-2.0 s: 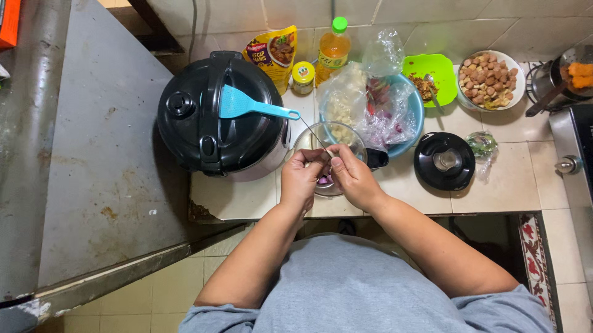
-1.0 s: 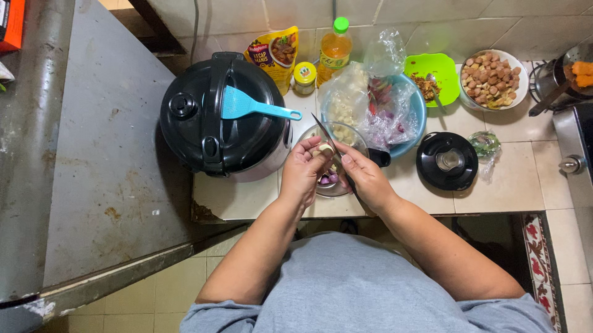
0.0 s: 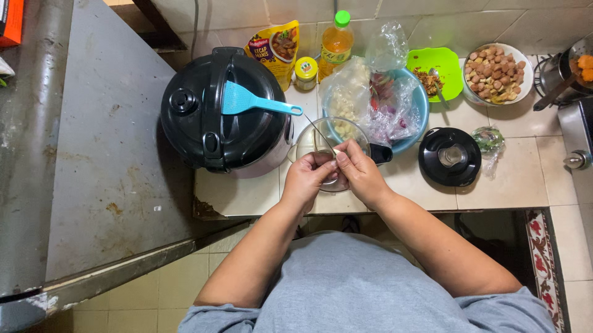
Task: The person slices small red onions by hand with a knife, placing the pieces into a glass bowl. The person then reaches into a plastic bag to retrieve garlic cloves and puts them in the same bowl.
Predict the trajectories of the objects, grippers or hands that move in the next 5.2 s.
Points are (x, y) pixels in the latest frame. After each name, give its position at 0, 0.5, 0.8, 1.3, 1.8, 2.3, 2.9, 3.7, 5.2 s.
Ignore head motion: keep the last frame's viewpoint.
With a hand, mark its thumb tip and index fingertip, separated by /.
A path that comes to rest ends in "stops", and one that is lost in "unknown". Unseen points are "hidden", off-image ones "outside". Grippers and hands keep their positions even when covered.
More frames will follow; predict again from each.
kitchen knife with wooden handle: (333, 153) (334, 157) (333, 155) (337, 155) (341, 157) (340, 153) (340, 150) (444, 127) (437, 129)
peeled garlic clove: (335, 154) (332, 163) (329, 163) (322, 165) (330, 151) (333, 150) (334, 152) hidden hidden
left hand: (334, 163)/(334, 161) (326, 156)/(326, 155) (329, 159)/(327, 159) (335, 160)/(333, 159) (329, 155)/(327, 145) (328, 151)/(326, 151) (332, 156)/(328, 158) (333, 142)/(332, 132) (388, 134)/(401, 121)
right hand: (338, 154)/(335, 156) (339, 160)/(326, 150) (338, 158)/(329, 158) (341, 152)/(333, 150) (346, 160)/(332, 143) (347, 155)/(332, 144) (346, 148)/(333, 146) (456, 113)/(431, 114) (417, 128)/(433, 120)

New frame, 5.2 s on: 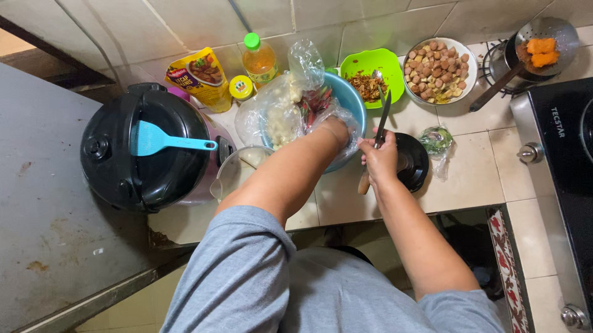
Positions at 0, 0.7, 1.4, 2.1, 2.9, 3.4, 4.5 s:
kitchen knife with wooden handle: (379, 141) (385, 155) (388, 156) (351, 159) (261, 192) (280, 181) (346, 189)
handful of small red onions: hidden hidden hidden (307, 146) (245, 183) (243, 174) (249, 188)
left hand: (340, 145)/(352, 130) (342, 142)/(349, 132) (337, 138)/(340, 131) (309, 150)/(311, 134) (243, 177)/(247, 172) (242, 175)/(245, 166) (238, 179)/(253, 169)
right hand: (359, 141)/(375, 130) (366, 154)/(379, 145) (369, 155)/(382, 145) (331, 165)/(334, 147) (257, 191)/(249, 177) (273, 176)/(264, 162) (326, 183)/(326, 190)

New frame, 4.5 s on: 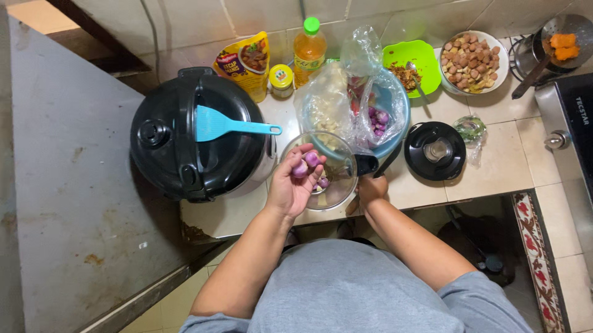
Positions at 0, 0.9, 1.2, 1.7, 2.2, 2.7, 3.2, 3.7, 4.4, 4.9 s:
kitchen knife with wooden handle: (380, 172) (386, 168) (349, 166) (319, 179) (311, 172) (309, 171) (308, 169) (310, 169) (310, 169) (332, 171)
handful of small red onions: (306, 164) (318, 177) (305, 172) (297, 157) (295, 161) (297, 163) (297, 164) (300, 171) (301, 169) (293, 169)
single small red onion: hidden (359, 161) (320, 160) hidden hidden hidden hidden hidden hidden hidden
left hand: (296, 154)/(308, 146) (342, 189)/(335, 159) (325, 174)/(316, 156) (296, 162)/(299, 151) (301, 164)/(298, 155) (302, 164)/(301, 160) (306, 168)/(302, 163) (308, 172)/(303, 170) (309, 173)/(305, 167) (295, 170)/(299, 158)
right hand: (360, 167)/(360, 174) (373, 162)/(370, 168) (332, 164)/(329, 161) (318, 173)/(305, 149) (315, 179)/(306, 149) (315, 179)/(306, 150) (315, 177)/(305, 156) (313, 174)/(306, 163) (316, 171)/(311, 172) (336, 160)/(316, 158)

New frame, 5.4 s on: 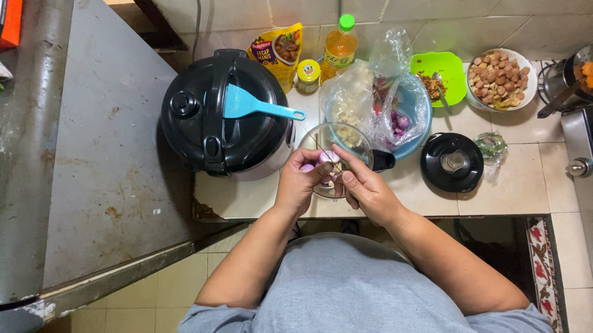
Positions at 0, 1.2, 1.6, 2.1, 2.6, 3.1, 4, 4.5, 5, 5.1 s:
kitchen knife with wooden handle: (339, 171) (350, 163) (342, 166) (339, 160) (339, 166) (334, 166) (333, 163) (340, 168) (330, 161) (330, 160)
left hand: (328, 165)/(323, 158) (332, 172)/(328, 159) (328, 168)/(320, 150) (331, 162)/(327, 145) (326, 159)/(322, 145) (328, 163)/(323, 156) stops
right hand: (345, 174)/(335, 148) (354, 159)/(342, 157) (349, 170)/(337, 151) (347, 169)/(338, 147) (343, 173)/(336, 147) (338, 175)/(332, 147) (337, 167)/(332, 160) (345, 162)/(334, 162) (339, 167)/(330, 157) (339, 166)/(331, 159)

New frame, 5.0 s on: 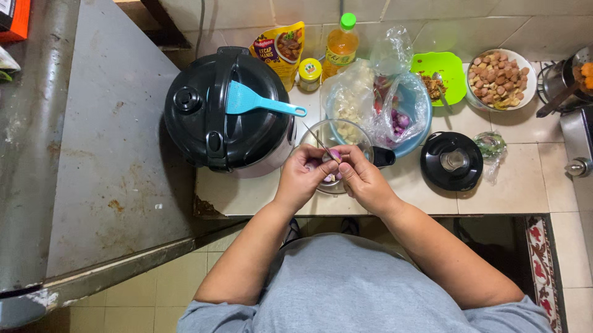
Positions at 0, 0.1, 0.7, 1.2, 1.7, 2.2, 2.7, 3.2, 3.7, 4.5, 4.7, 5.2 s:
kitchen knife with wooden handle: (332, 158) (331, 157) (352, 165) (339, 164) (335, 166) (335, 157) (343, 162) (347, 166) (362, 166) (363, 151) (353, 149) (350, 156)
handful of small red onions: (322, 160) (320, 163) (321, 156) (324, 156) (325, 161) (333, 157) (331, 166) (318, 170) (323, 162) (332, 154) (331, 152) (328, 145)
left hand: (331, 164)/(324, 155) (333, 165)/(326, 157) (324, 161)/(323, 146) (331, 162)/(323, 152) (331, 166)/(324, 161) (332, 160)/(329, 157) (335, 163)/(332, 164) (336, 169)/(332, 162) (331, 163)/(320, 141) (341, 161)/(333, 151) (321, 149)/(320, 142) (332, 156)/(322, 140)
right hand: (341, 164)/(332, 154) (341, 163)/(333, 156) (356, 158)/(339, 149) (347, 170)/(338, 144) (341, 170)/(333, 151) (338, 161)/(333, 150) (349, 157)/(341, 162) (354, 159)/(343, 166) (360, 155)/(350, 142) (363, 143)/(352, 138) (354, 136)/(344, 138) (357, 154)/(343, 137)

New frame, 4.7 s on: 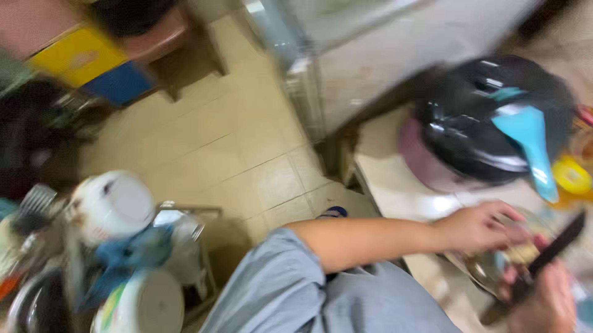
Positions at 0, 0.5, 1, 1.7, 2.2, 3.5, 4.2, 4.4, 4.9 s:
kitchen knife with wooden handle: (533, 270) (554, 276) (572, 280) (563, 281) (552, 279) (563, 278) (577, 297) (570, 303) (567, 296)
handful of small red onions: (517, 246) (553, 244) (571, 260) (563, 262) (555, 265) (563, 258) (562, 279) (568, 283) (566, 285)
left hand: (521, 234)/(518, 229) (543, 255)/(551, 234) (557, 265)/(567, 251) (551, 269)/(560, 258) (545, 269)/(550, 260) (549, 263)/(559, 244) (544, 280)/(554, 271) (549, 283)/(554, 272) (553, 284)/(560, 275)
right hand: (559, 266)/(538, 253) (569, 285)/(570, 257) (574, 295)/(591, 268) (563, 290)/(584, 267) (557, 283)/(559, 264) (569, 292)/(579, 266) (575, 314)/outside (572, 313)/outside (569, 301)/(585, 289)

